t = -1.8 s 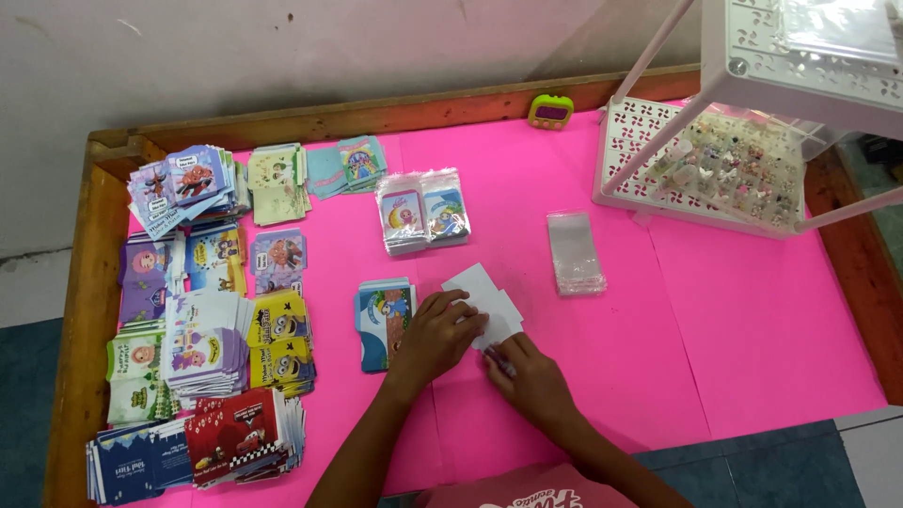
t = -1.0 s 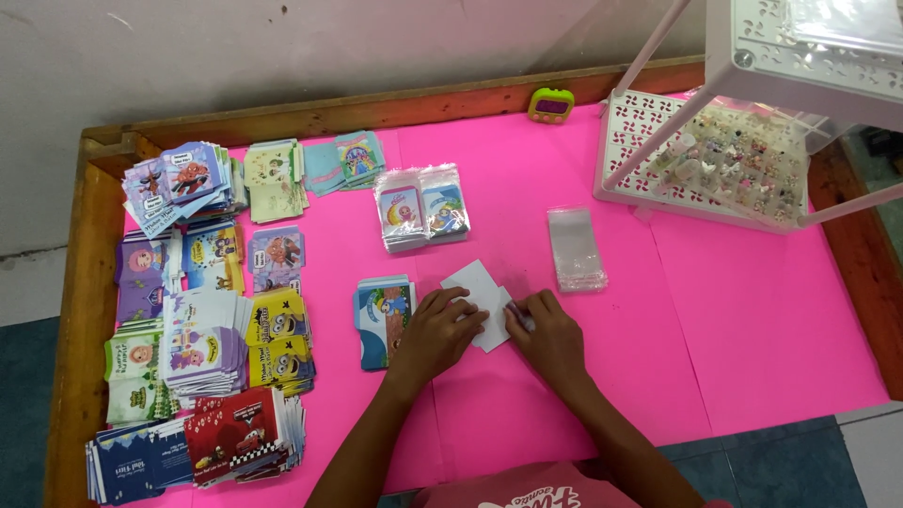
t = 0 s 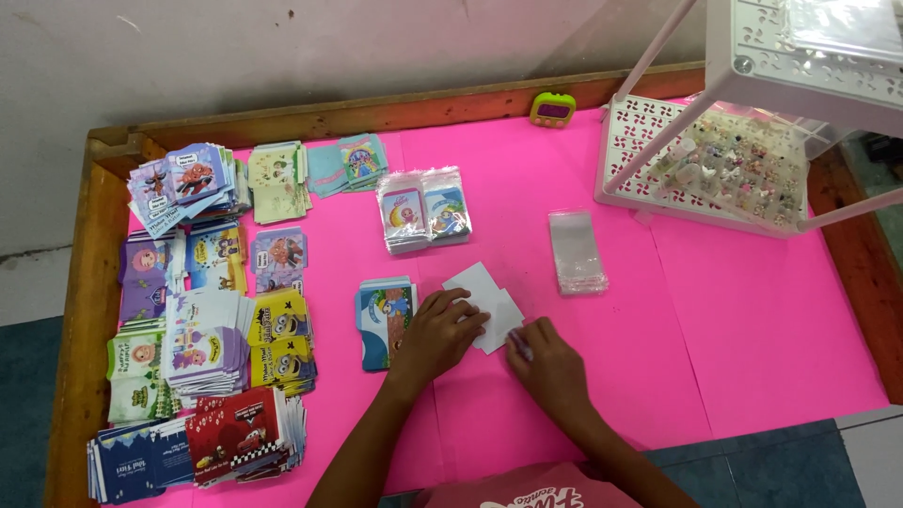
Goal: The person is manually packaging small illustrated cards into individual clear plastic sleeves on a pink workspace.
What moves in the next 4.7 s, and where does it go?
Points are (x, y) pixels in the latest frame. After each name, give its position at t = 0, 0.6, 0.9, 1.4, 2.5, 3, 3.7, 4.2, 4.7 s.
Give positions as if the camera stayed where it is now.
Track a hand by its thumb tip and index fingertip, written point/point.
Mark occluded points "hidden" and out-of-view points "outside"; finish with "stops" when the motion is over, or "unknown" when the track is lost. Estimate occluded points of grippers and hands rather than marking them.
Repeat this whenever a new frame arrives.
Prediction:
small purple glue stick: (521, 346) (505, 355) (525, 316) (515, 306) (524, 317) (527, 336) (515, 303) (522, 313) (526, 337)
right hand: (509, 343)/(518, 337) (493, 356)/(500, 348) (509, 316)/(522, 310) (503, 305)/(514, 301) (510, 318)/(521, 310) (513, 336)/(524, 330) (502, 304)/(512, 297) (509, 315)/(520, 307) (513, 337)/(522, 329)

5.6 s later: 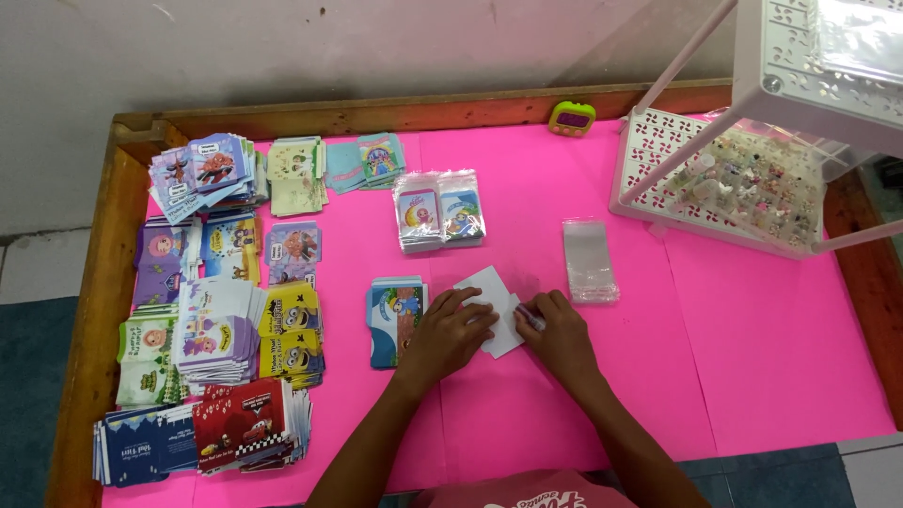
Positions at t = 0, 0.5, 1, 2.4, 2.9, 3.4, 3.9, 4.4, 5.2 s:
blue illustrated card envelope with white back: (492, 310) (492, 311) (495, 311) (493, 311) (498, 310) (508, 321) (512, 320) (510, 317) (505, 309)
small purple glue stick: (529, 317) (533, 336) (517, 364) (534, 326) (540, 345) (603, 320) (653, 298) stops
left hand: (490, 329)/(494, 321) (492, 331)/(494, 321) (492, 332)/(496, 320) (491, 331)/(495, 323) (494, 329)/(499, 318) (490, 338)/(509, 325) (508, 376)/(514, 326) (499, 350)/(511, 331) (489, 351)/(511, 328)
right hand: (516, 317)/(529, 312) (519, 335)/(529, 330) (504, 366)/(513, 359) (521, 328)/(535, 323) (527, 347)/(538, 341) (583, 319)/(592, 303) (634, 298)/(659, 292) (557, 340)/(568, 333) (503, 355)/(510, 362)

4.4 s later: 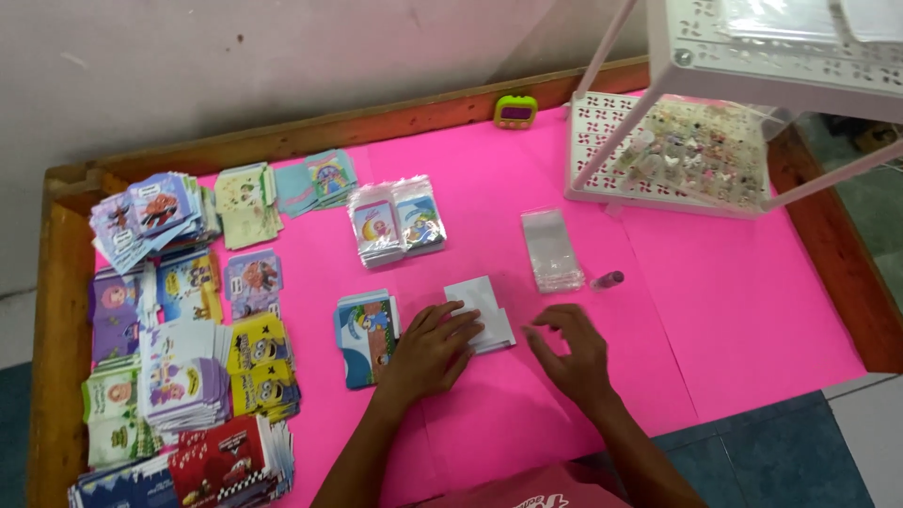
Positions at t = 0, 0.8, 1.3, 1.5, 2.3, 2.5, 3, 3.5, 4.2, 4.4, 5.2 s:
left hand: (472, 350)/(481, 328) (462, 352)/(480, 326) (464, 354)/(481, 326) (463, 353)/(480, 326) (462, 354)/(484, 324) (463, 355)/(483, 324) (462, 354)/(481, 323) (462, 356)/(483, 323) (486, 361)/(484, 326) (497, 361)/(485, 328) (489, 336)/(479, 309)
right hand: (525, 331)/(534, 323) (477, 353)/(485, 359) (490, 353)/(499, 358) (497, 350)/(508, 355) (478, 357)/(488, 363) (481, 356)/(490, 362) (511, 346)/(522, 353) (481, 355)/(489, 362) (523, 317)/(527, 315) (504, 325)/(510, 292) (510, 325)/(507, 312)

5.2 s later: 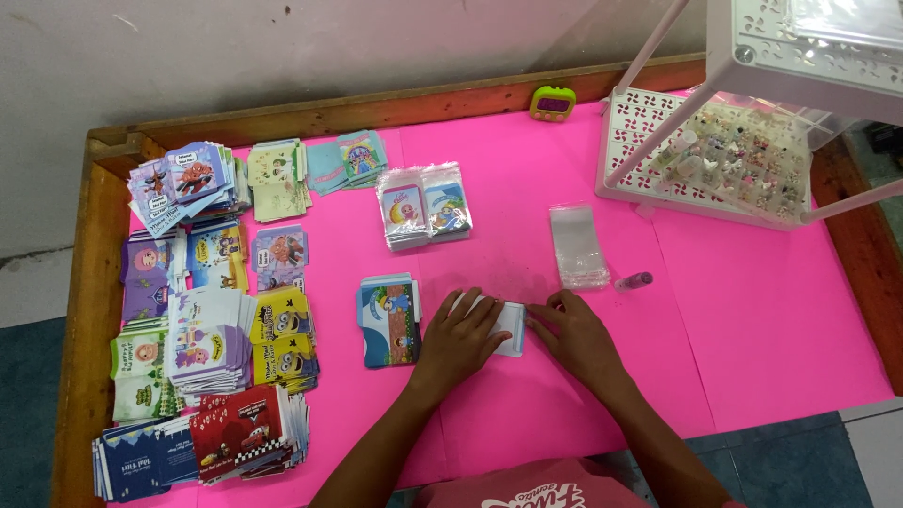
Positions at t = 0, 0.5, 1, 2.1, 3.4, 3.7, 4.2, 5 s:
blue illustrated card envelope with white back: (497, 326) (495, 324) (496, 325) (497, 329) (499, 338) (494, 345) (491, 343) (462, 316)
left hand: (509, 330)/(501, 303) (512, 332)/(500, 304) (513, 334)/(501, 303) (515, 338)/(501, 307) (482, 326)/(478, 327) (479, 327)/(473, 327) (479, 312)/(483, 317) (436, 288)/(440, 292)
right hand: (530, 322)/(528, 309) (503, 301)/(514, 317) (525, 309)/(534, 322) (523, 315)/(524, 306) (506, 303)/(504, 303) (496, 310)/(492, 310) (500, 312)/(494, 304) (537, 306)/(533, 301)

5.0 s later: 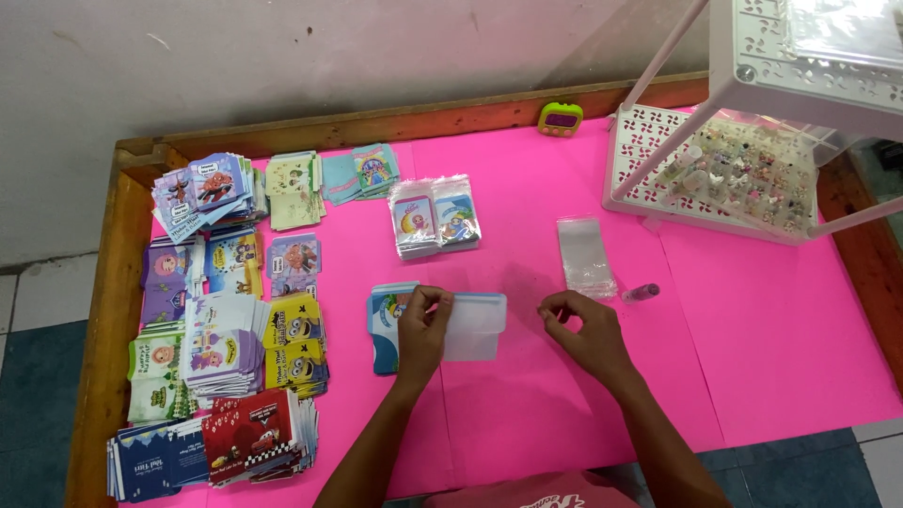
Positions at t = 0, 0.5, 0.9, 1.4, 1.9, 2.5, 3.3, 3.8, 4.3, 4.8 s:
blue illustrated card envelope with white back: (470, 325) (491, 307) (506, 311) (509, 307) (506, 301) (518, 344) (502, 352) (493, 340) (477, 320) (503, 311)
left hand: (445, 297)/(449, 301) (468, 304)/(470, 290) (481, 315)/(488, 289) (500, 325)/(492, 318) (495, 324)/(487, 321) (490, 332)/(497, 328) (495, 321)/(494, 320) (479, 311)/(480, 317) (453, 300)/(455, 305) (486, 318)/(487, 317)
right hand: (543, 316)/(540, 311) (512, 329)/(510, 321) (515, 318)/(527, 302) (511, 328)/(535, 286) (515, 324)/(538, 279) (549, 296)/(537, 294) (502, 329)/(495, 327) (509, 332)/(506, 335) (540, 319)/(537, 319) (509, 326)/(513, 297)

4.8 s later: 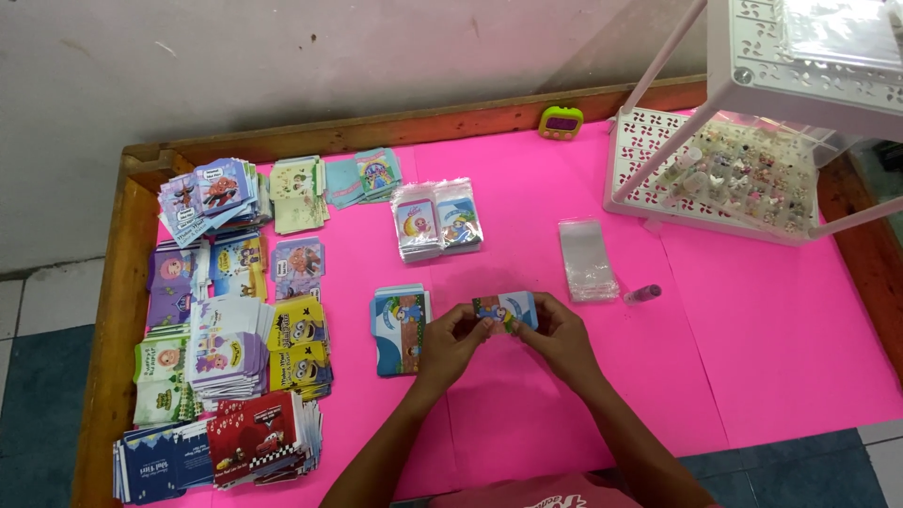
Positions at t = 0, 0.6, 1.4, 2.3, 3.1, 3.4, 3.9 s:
blue illustrated card envelope with white back: (505, 312) (509, 306) (519, 333) (506, 339) (521, 333) (513, 335) (513, 328)
clear plastic sleeve: hidden hidden hidden (587, 260) (542, 276) (483, 300) (460, 286)
left hand: (488, 319)/(489, 318) (493, 319)/(494, 317) (496, 325)/(492, 325) (490, 321)/(487, 315) (517, 340)/(513, 311) (477, 313)/(478, 291) (457, 299)/(461, 282)
right hand: (511, 327)/(515, 298) (511, 329)/(525, 294) (517, 325)/(516, 317) (565, 300)/(563, 293) (541, 306)/(552, 280) (499, 339)/(492, 322) (505, 345)/(516, 317)

